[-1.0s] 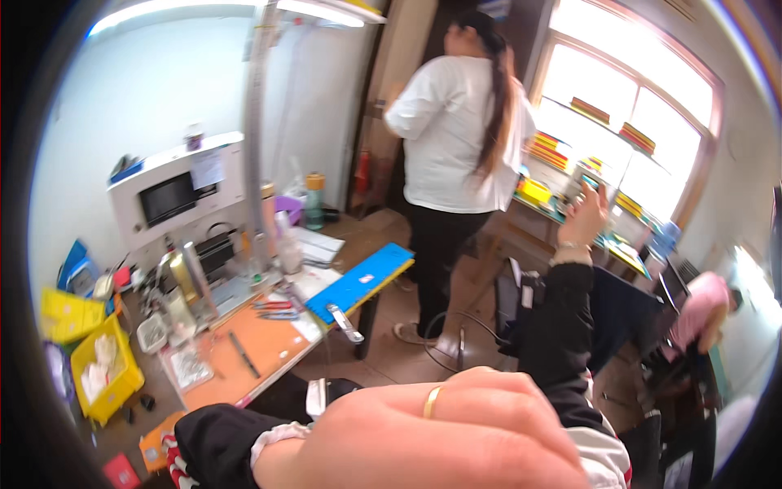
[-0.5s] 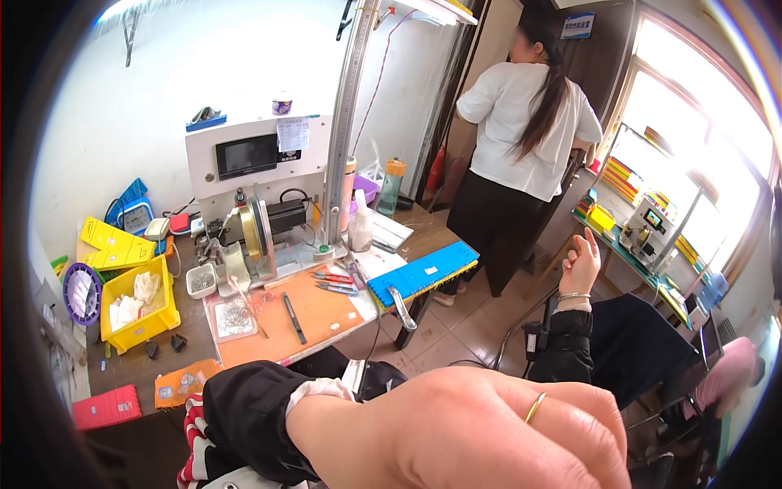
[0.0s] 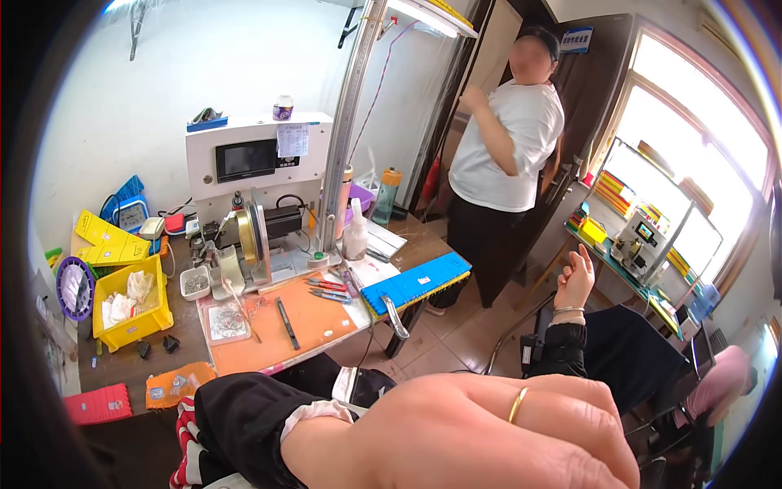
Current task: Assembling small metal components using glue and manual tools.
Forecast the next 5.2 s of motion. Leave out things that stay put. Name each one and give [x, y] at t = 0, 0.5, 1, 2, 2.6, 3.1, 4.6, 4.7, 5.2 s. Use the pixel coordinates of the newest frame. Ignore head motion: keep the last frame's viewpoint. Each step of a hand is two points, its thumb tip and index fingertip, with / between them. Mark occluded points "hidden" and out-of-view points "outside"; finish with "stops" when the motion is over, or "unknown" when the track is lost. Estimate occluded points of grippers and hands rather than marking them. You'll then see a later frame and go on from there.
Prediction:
right hand: [576, 253]/[581, 244] [598, 245]/[609, 241] [661, 258]/[671, 260] [628, 249]/[635, 243] [562, 181]/[570, 178] [544, 164]/[537, 164] [548, 234]/[548, 242] [561, 233]/[560, 240] [580, 243]/[578, 250]

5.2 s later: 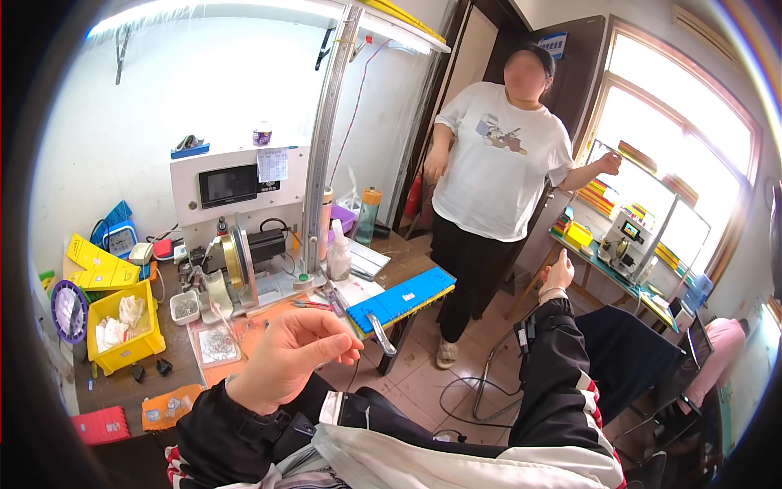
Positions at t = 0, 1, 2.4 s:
right hand: [563, 248]/[562, 255] [540, 254]/[557, 232] [540, 247]/[550, 228]

